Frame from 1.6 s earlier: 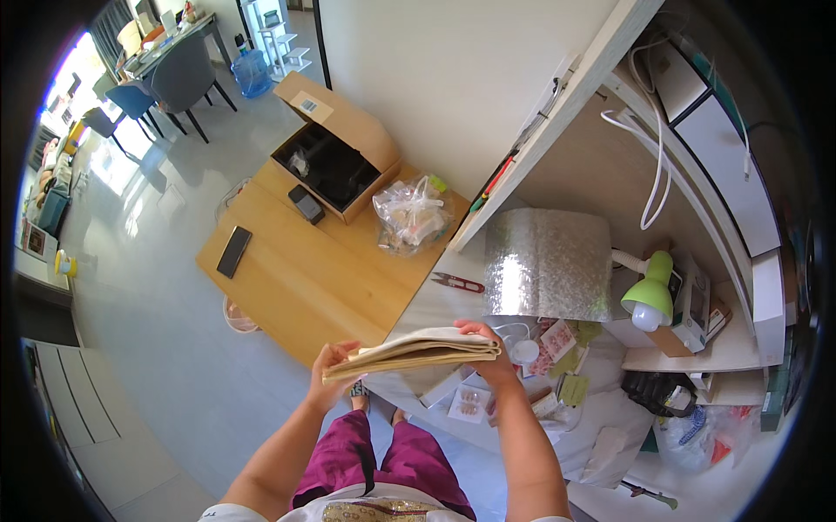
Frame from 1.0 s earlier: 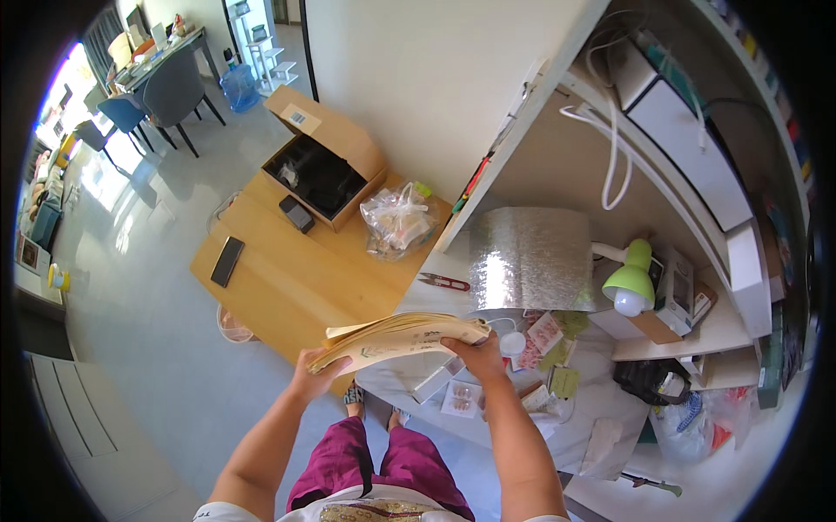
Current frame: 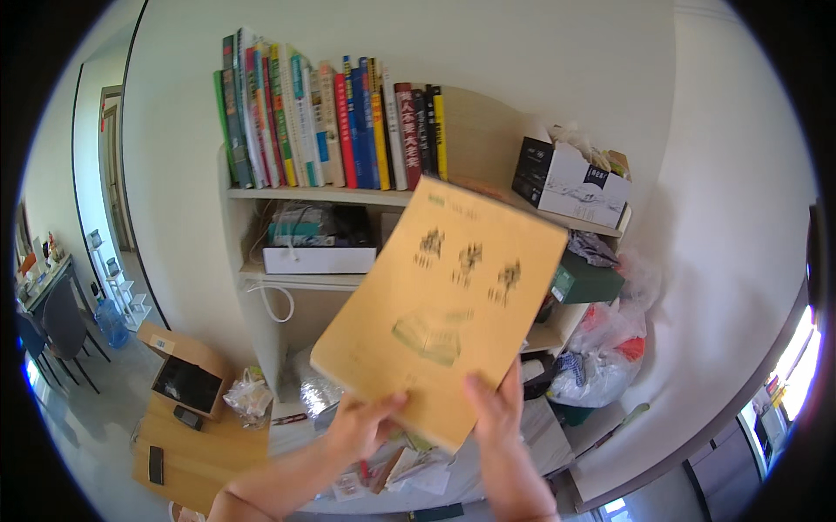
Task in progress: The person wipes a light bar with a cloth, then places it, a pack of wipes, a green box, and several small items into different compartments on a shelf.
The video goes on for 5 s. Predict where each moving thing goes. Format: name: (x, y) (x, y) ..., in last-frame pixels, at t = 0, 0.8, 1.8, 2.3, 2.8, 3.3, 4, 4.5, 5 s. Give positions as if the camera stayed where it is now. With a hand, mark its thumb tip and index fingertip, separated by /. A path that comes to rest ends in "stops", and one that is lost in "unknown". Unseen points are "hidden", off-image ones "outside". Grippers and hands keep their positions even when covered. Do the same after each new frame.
stack of yellow exercise books: (441, 311) (511, 193) (536, 209) stops
slim light bar: hidden hidden (427, 461) (412, 474) (434, 451) (424, 457) (429, 460) (427, 424) (510, 344)
white wiping cloth: (516, 451) (516, 451) (516, 451) (516, 451) (516, 451) (491, 447) (453, 446) (485, 455) (491, 454)
left hand: (398, 391)/(403, 368) (489, 202)/(489, 214) (408, 460)/(403, 456) (398, 489)/(395, 478) (406, 469)/(403, 462) (413, 485)/(410, 484) (404, 484)/(408, 475) (414, 461)/(411, 456) (395, 276)/(405, 299)
right hand: (473, 373)/(488, 331) (559, 203)/(555, 206) (463, 458)/(463, 456) (425, 477)/(420, 467) (461, 452)/(462, 444) (491, 457)/(491, 453) (451, 457)/(451, 456) (469, 445)/(475, 434) (489, 376)/(480, 371)

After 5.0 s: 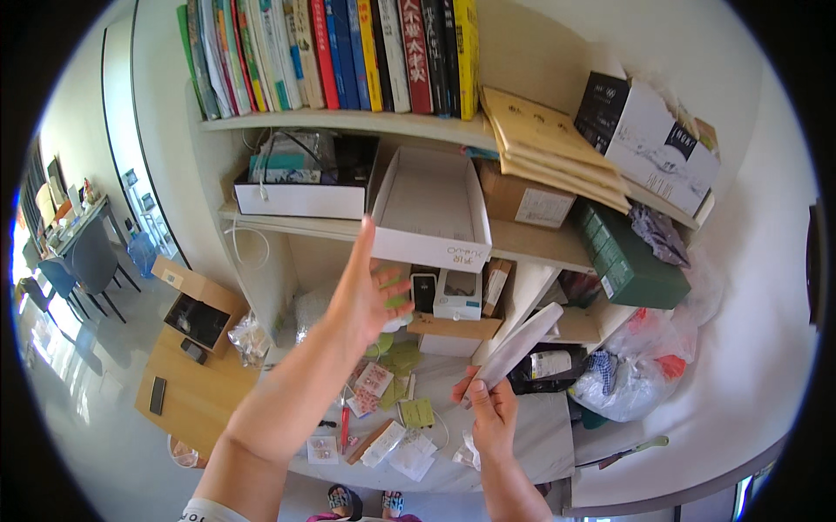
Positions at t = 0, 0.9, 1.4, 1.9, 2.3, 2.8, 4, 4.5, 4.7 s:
slim light bar: (516, 347) (446, 342) (434, 426) (458, 435) (463, 444) (449, 445) stops
shallow white box lid: (431, 209) (417, 340) (404, 443) (408, 457) (363, 421) (331, 442) (156, 511) (128, 489) (130, 479)
left hand: (375, 228)/(396, 257) (363, 441)/(362, 413) (334, 483)/(343, 464) (341, 492)/(352, 476) (325, 484)/(326, 464) (317, 516)/(305, 495) outside outside (153, 517)/(153, 517)
right hand: (478, 383)/(470, 371) (434, 382)/(451, 351) (422, 454)/(443, 437) (452, 472)/(466, 461) (452, 462)/(465, 459) (357, 505)/(352, 505) outside (154, 475)/(151, 476) (190, 452)/(190, 454)

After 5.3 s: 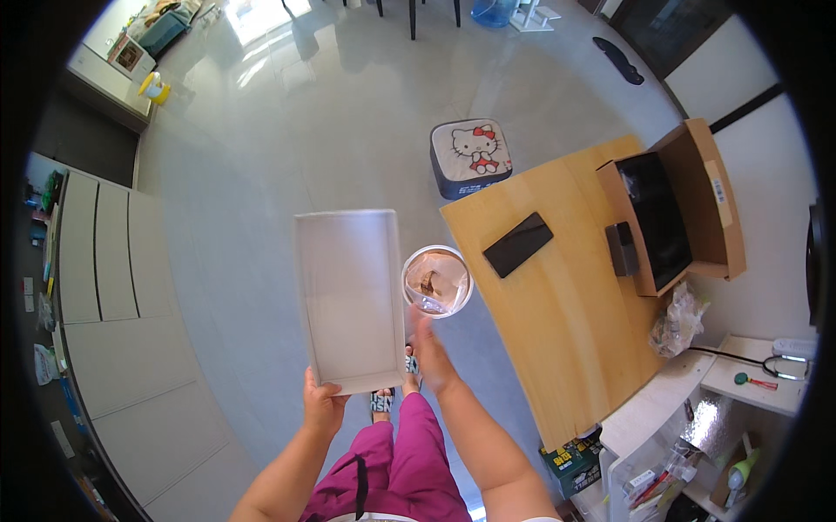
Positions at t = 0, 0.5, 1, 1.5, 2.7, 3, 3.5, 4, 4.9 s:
shallow white box lid: (350, 300) (472, 401) (620, 521) (629, 519) outside outside outside stops
left hand: (338, 387)/(327, 357) (378, 463)/(378, 413) (550, 512)/(564, 494) outside/(593, 517) outside outside unknown
right hand: (423, 319)/(416, 308) (487, 428)/(505, 395) outside/(596, 511) outside outside outside unknown

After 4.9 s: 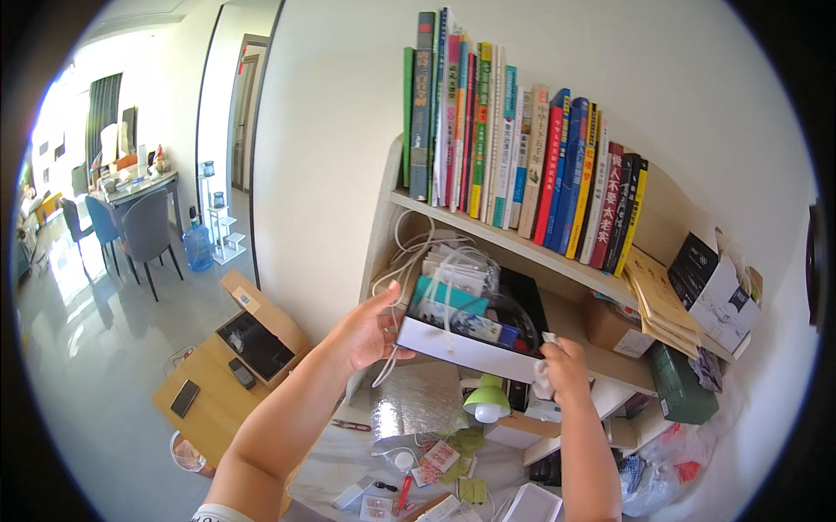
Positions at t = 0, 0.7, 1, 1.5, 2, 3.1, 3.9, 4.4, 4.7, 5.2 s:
white wiping cloth: (543, 372) (569, 371) (581, 380) (570, 362) (520, 379) (447, 292) (432, 246) (536, 295) (439, 294) (574, 384)
black and white box of odds and ends: (473, 320) (502, 322) (517, 325) (512, 310) (449, 332) (417, 415) (407, 411) (398, 410) (411, 414) (433, 365)
white power cable: (405, 268) (440, 254) (415, 254) (393, 272) (366, 297) (352, 358) (364, 357) (342, 354) (346, 345) (340, 318)
left hand: (394, 282)/(405, 297) (430, 286)/(413, 250) (404, 273)/(399, 279) (386, 282)/(380, 296) (376, 329)/(384, 330) (361, 392)/(361, 385) (366, 398)/(355, 389) (342, 393)/(346, 384) (335, 381)/(355, 374) (350, 344)/(361, 343)
right hand: (545, 347)/(543, 356) (570, 345)/(569, 355) (581, 353)/(578, 358) (571, 340)/(566, 349) (527, 377)/(523, 369) (435, 301)/(431, 298) (427, 252)/(430, 236) (537, 299)/(538, 294) (445, 311)/(438, 299) (577, 390)/(575, 381)

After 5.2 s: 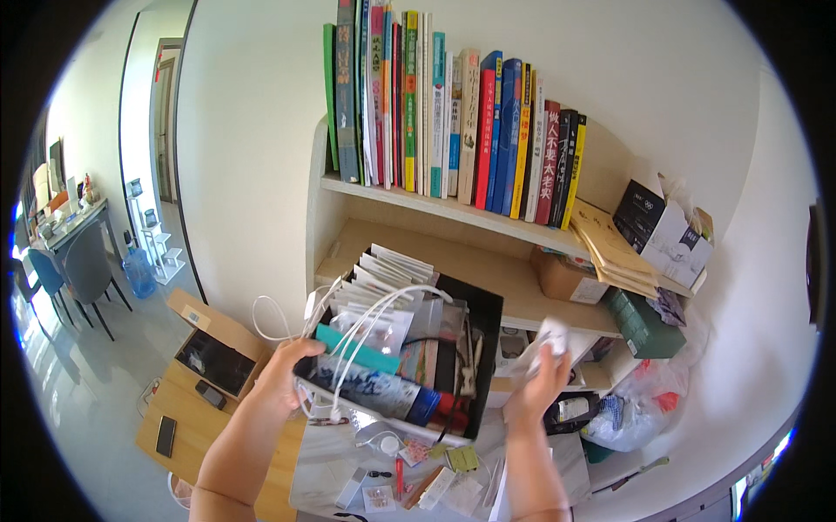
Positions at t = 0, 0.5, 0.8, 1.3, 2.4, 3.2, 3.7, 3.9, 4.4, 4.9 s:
white wiping cloth: (545, 342) (510, 322) (504, 303) (478, 276) (353, 326) (339, 271) (336, 277) (328, 306) (406, 281) (423, 336)
black and white box of odds and ends: (402, 350) (433, 281) (431, 276) (421, 254) stops
white power cable: (298, 320) (342, 257) (349, 235) (343, 206) (322, 250) (309, 256) (320, 261) (311, 281) (285, 332) (300, 371)
left hand: (313, 344)/(324, 340) (376, 259)/(381, 271) (367, 249)/(352, 271) (372, 199)/(365, 194) (309, 271)/(314, 258) (294, 277)/(300, 276) (317, 276)/(296, 244) (330, 303)/(323, 283) (292, 322)/(298, 317) (299, 370)/(303, 361)
right hand: (548, 346)/(544, 338) (476, 330)/(503, 310) (475, 314)/(501, 303) (455, 283)/(480, 276) (333, 331)/(351, 288) (315, 273)/(344, 213) (317, 252)/(334, 254) (308, 283)/(317, 286) (438, 276)/(416, 272) (428, 351)/(420, 353)

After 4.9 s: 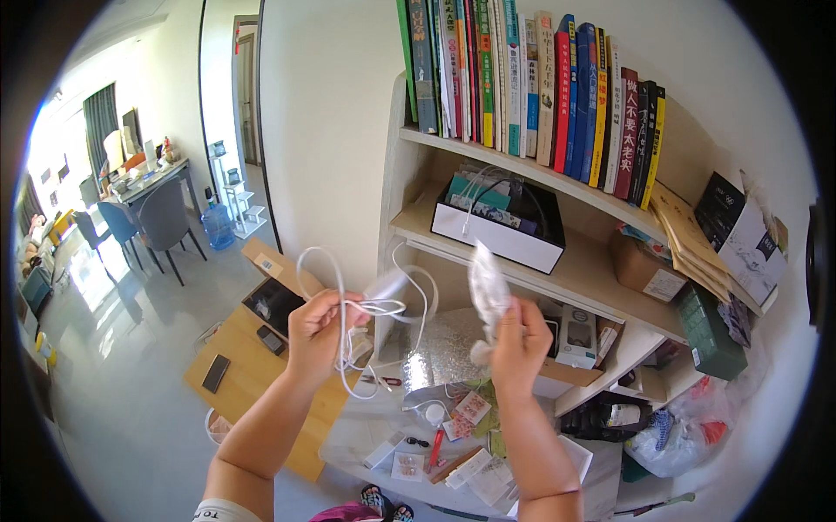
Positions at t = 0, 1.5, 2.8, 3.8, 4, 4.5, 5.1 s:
white wiping cloth: (487, 295) (448, 360) (333, 426) (401, 325) (404, 296) (420, 344) (324, 387)
white power cable: (355, 311) (265, 349) (295, 404) (280, 416) (263, 415) (250, 393) (274, 399)
left hand: (354, 309)/(361, 302) (256, 342)/(264, 339) (269, 398)/(276, 397) (262, 423)/(270, 425) (245, 421)/(254, 422) (242, 396)/(249, 390) (270, 399)/(279, 398)
right hand: (489, 310)/(481, 312) (422, 376)/(425, 364) (364, 408)/(352, 402) (411, 305)/(406, 311) (413, 277)/(411, 286) (416, 369)/(415, 361) (350, 415)/(325, 400)

